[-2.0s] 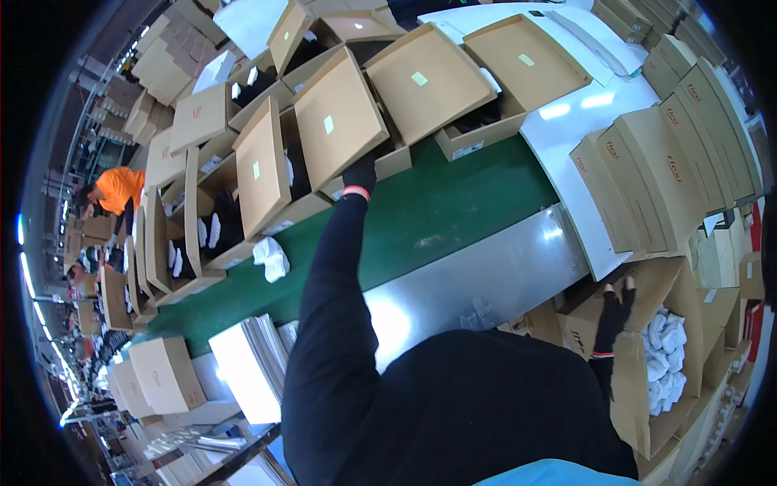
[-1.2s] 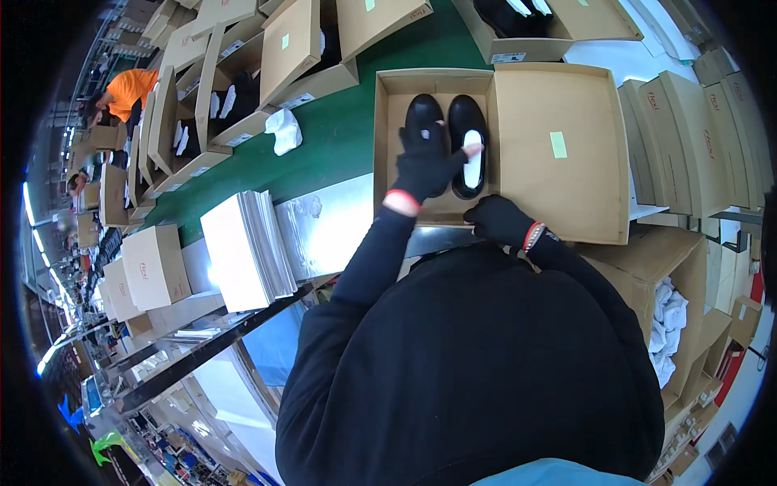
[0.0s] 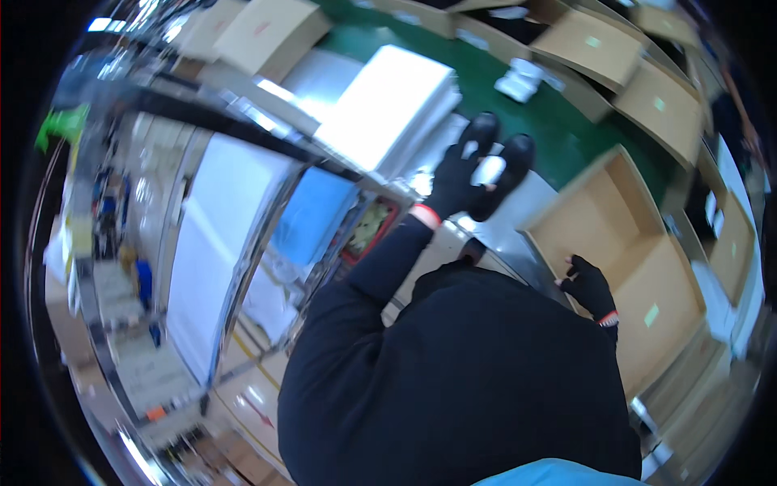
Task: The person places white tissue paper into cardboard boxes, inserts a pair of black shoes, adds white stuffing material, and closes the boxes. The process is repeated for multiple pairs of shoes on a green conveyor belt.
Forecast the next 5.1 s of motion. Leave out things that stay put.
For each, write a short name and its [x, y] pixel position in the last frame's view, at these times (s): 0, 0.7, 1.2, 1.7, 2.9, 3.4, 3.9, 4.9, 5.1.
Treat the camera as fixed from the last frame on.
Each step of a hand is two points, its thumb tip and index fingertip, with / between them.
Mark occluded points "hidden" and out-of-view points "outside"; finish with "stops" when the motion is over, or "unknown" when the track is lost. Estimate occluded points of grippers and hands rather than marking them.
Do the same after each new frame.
brown cardboard shoebox with hinged lid: [613, 255] [620, 248] [617, 248] [625, 276] stops
large translucent white tissue sheet: [218, 249] [210, 254] [217, 239] [246, 201] [616, 258] [632, 257] [642, 286] [651, 289] [640, 284]
left hand: [491, 187]/[485, 155] [273, 157]/[270, 164] [233, 178]/[238, 173] [327, 193]/[335, 180] [535, 119]/[550, 110] [567, 108]/[570, 84] [555, 217]/[570, 183] [549, 233]/[556, 203] [551, 236]/[552, 211]
right hand: [558, 285]/[570, 260] [546, 263]/[551, 234] [554, 270]/[563, 247] [542, 246]/[533, 221] [676, 376]/[674, 369] [669, 395]/[669, 387] [665, 406]/[674, 400] [654, 342]/[687, 330] [639, 344]/[667, 336]

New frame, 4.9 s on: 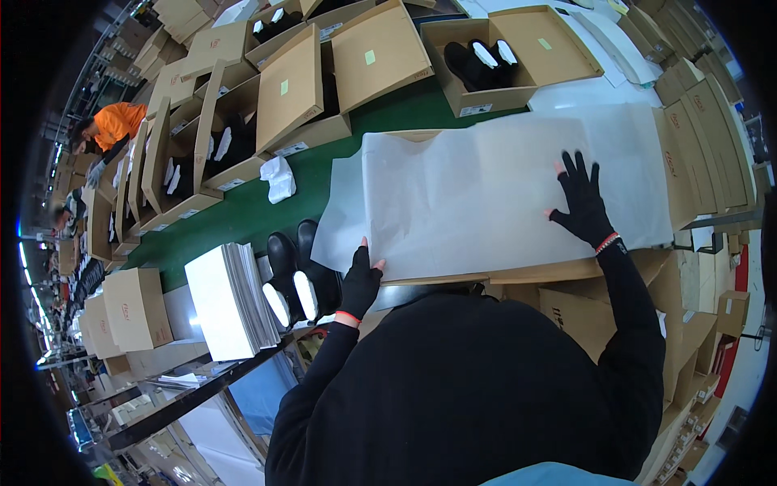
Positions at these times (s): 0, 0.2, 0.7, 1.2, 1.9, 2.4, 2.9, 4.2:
brown cardboard shoebox with hinged lid: [474, 204] [474, 204] [485, 216] [487, 208] [477, 207] [477, 207] [497, 214] [488, 229]
black ankle boot: [283, 279] [283, 279] [283, 279] [283, 279] [284, 279] [301, 296] [468, 211] [450, 207]
large translucent white tissue sheet: [486, 200] [483, 201] [491, 215] [488, 214] [480, 208] [483, 216] [516, 222] [503, 235]
crumpled white stuffing wad: [278, 179] [278, 179] [278, 179] [278, 179] [278, 179] [278, 179] [278, 179] [328, 173]
left hand: [381, 264]/[363, 240] [385, 264]/[369, 245] [408, 273]/[398, 245] [405, 279]/[392, 253] [302, 312]/[285, 306] [252, 269]/[268, 267] [408, 269]/[394, 240] [320, 191]/[327, 175]
right hand: [555, 211]/[567, 165] [553, 221]/[569, 180] [467, 235]/[452, 181] [469, 251]/[453, 197] [464, 271]/[447, 225] [398, 288]/[368, 244] [483, 195]/[469, 200] [440, 284]/[450, 256]

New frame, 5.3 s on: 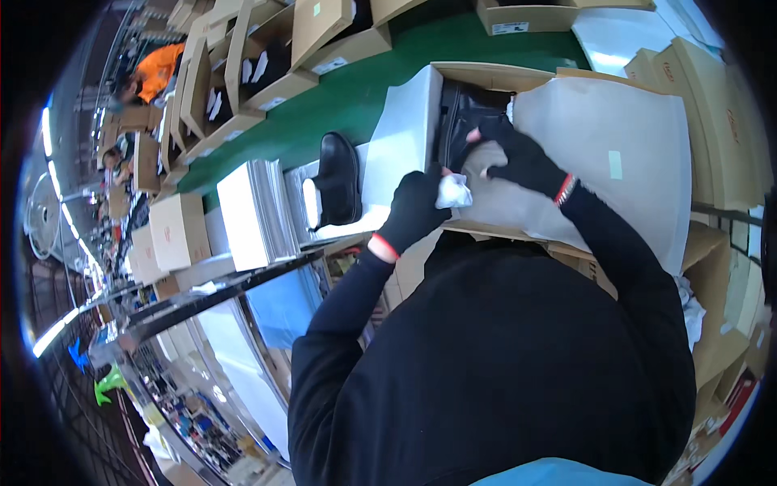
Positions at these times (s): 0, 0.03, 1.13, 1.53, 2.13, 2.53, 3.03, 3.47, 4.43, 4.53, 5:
brown cardboard shoebox with hinged lid: [516, 158] [516, 158] [516, 158] [516, 158] [519, 143] [513, 131] [511, 143] [513, 150] stops
black ankle boot: [335, 182] [335, 182] [335, 182] [335, 182] [335, 182] [335, 182] [335, 182] [335, 182] [340, 181] [339, 180] [482, 159]
large translucent white tissue sheet: [546, 164] [546, 164] [545, 150] [542, 155] [538, 149] [569, 169] stops
stiff white paper sheet: [243, 219] [243, 219] [243, 219] [243, 219] [243, 219] [250, 215] [230, 209] [418, 122] [474, 112] stops
left hand: [450, 207]/[450, 169] [450, 205]/[453, 173] [402, 176]/[397, 177] [525, 240]/[523, 202] [424, 209]/[421, 199] [248, 201]/[229, 206] [209, 222]/[206, 228] [381, 122]/[373, 100] [353, 201]/[342, 165] [342, 195]/[332, 167] [468, 164]/[468, 124]
right hand: [491, 169]/[476, 136] [494, 161]/[476, 128] [491, 190]/[475, 157] [484, 184]/[472, 144] [498, 181]/[488, 145] [455, 227]/[438, 212] [435, 218]/[425, 197] [518, 186]/[525, 153] unknown

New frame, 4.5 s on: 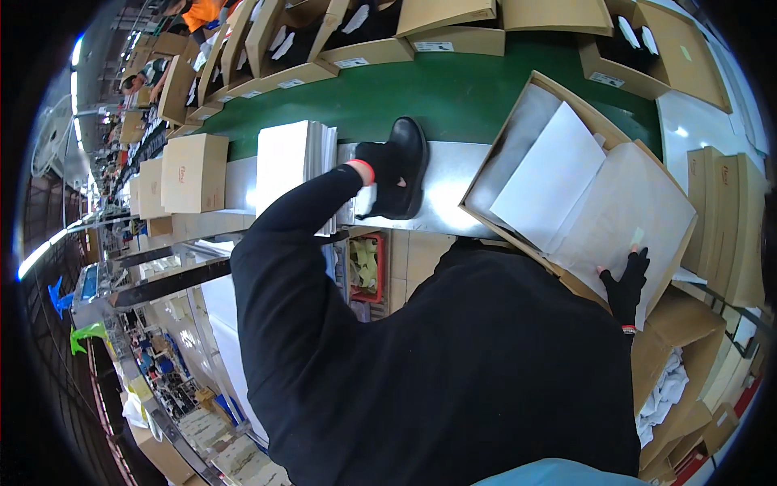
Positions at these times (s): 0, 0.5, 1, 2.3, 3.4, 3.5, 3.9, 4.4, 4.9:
brown cardboard shoebox with hinged lid: [573, 185] [573, 185] [573, 185] [573, 185] [558, 199] [557, 199] [563, 201] [574, 199] [574, 199]
black ankle boot: [401, 170] [551, 195] [557, 204] [546, 212] [546, 212] [546, 212] [546, 212] [546, 212] hidden
large translucent white tissue sheet: [611, 215] [611, 215] [611, 215] [611, 215] [599, 233] [598, 235] [601, 234] [603, 191] [554, 177]
crumpled white stuffing wad: hidden hidden [666, 378] [712, 323] [603, 161] [604, 164] [603, 160] [603, 160] hidden
left hand: [406, 188]/[397, 154] [548, 200]/[553, 159] [541, 239]/[544, 222] [612, 279]/[648, 217] [598, 163]/[611, 152] [599, 162]/[610, 155] [509, 162]/[516, 141] [463, 163]/[469, 131] [486, 193]/[496, 197]
right hand: [600, 269]/[637, 245] [596, 268]/[636, 249] [663, 370]/[671, 369] [707, 358]/[707, 347] [614, 270]/[626, 275] [607, 268]/[619, 274] [617, 267]/[622, 272] [577, 250]/[613, 227] [533, 166]/[570, 112]

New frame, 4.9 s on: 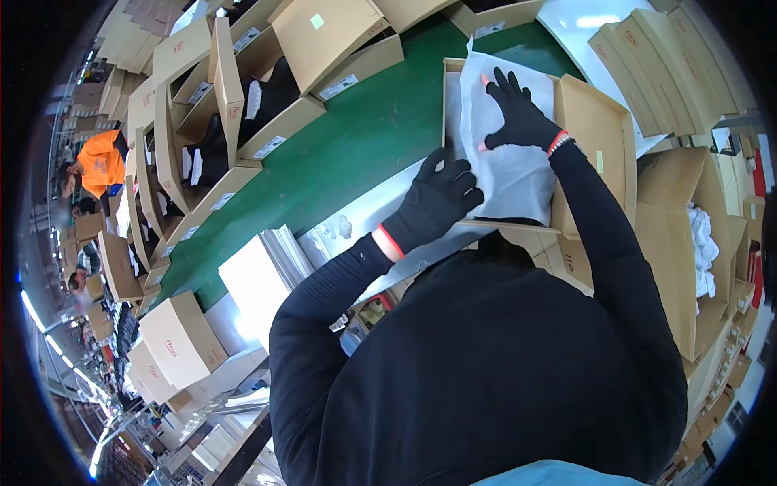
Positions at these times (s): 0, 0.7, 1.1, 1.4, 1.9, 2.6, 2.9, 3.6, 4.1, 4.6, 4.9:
brown cardboard shoebox with hinged lid: [534, 152] [534, 152] [534, 124] [526, 160] [531, 155] [700, 71] stops
brown cardboard shoebox with hinged lid: [376, 49] [376, 49] [376, 49] [376, 49] [376, 49] [376, 49] [376, 49] [414, 24] [498, 110] [512, 115] [506, 118]
black ankle boot: hidden hidden hidden hidden hidden hidden hidden [368, 52] [429, 121] [419, 111] [318, 149]
black ankle boot: hidden hidden hidden hidden hidden hidden hidden [401, 34] [401, 34] [457, 124] [365, 169]
left hand: [466, 200]/[476, 198] [465, 141]/[457, 107] [429, 52]/[445, 75] [454, 155]/[446, 141] [443, 175]/[442, 154] [566, 115]/[538, 86] [501, 132]/[477, 118] [413, 76]/[404, 70] [476, 141]/[447, 124] [438, 146]/[408, 124] [340, 225]/[309, 205]
right hand: [484, 148]/[484, 79] [614, 209]/[638, 211] [615, 196]/[621, 182] [580, 215]/[588, 201] [594, 215]/[579, 204] [741, 146]/[726, 131] [719, 138]/[729, 131] [658, 125]/[658, 113] [509, 198]/[496, 184] [490, 215]/[477, 191] [494, 208]/[483, 188]

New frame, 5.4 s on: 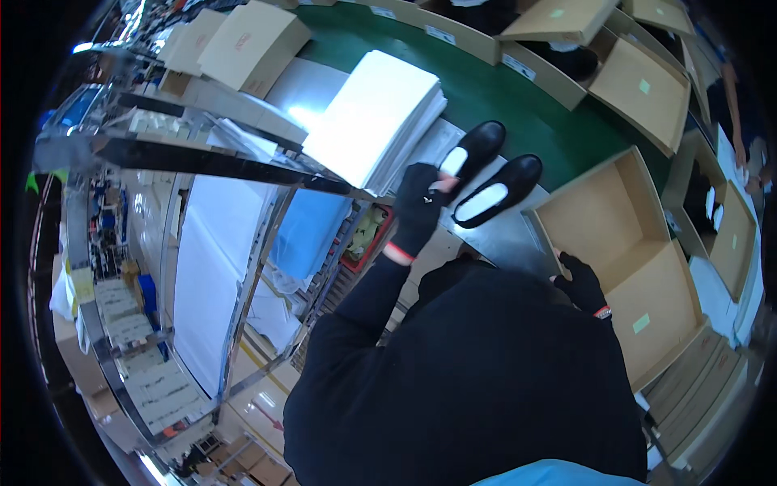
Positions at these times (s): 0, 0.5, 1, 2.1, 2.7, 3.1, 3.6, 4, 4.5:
brown cardboard shoebox with hinged lid: [617, 255] [612, 258] [607, 254] [564, 335] stops
large translucent white tissue sheet: [216, 267] [208, 277] [212, 279] [202, 304] [202, 318] [236, 345] [224, 381] [169, 397] [184, 356]
left hand: [446, 185]/[438, 177] [251, 185]/[249, 194] [227, 219]/[225, 214] [216, 268]/[222, 262] [222, 300]/[230, 303] [247, 417]/[250, 410] [235, 429]/[235, 420] [220, 360]/[224, 356] [194, 323]/[192, 320]
right hand: [556, 276]/[563, 252] [557, 276]/[561, 257] [553, 280]/[553, 259] [378, 270]/[377, 263] [234, 279]/[225, 270] [217, 250]/[214, 237] [207, 189]/[186, 171] [236, 363]/[210, 337] [272, 316]/[264, 318]

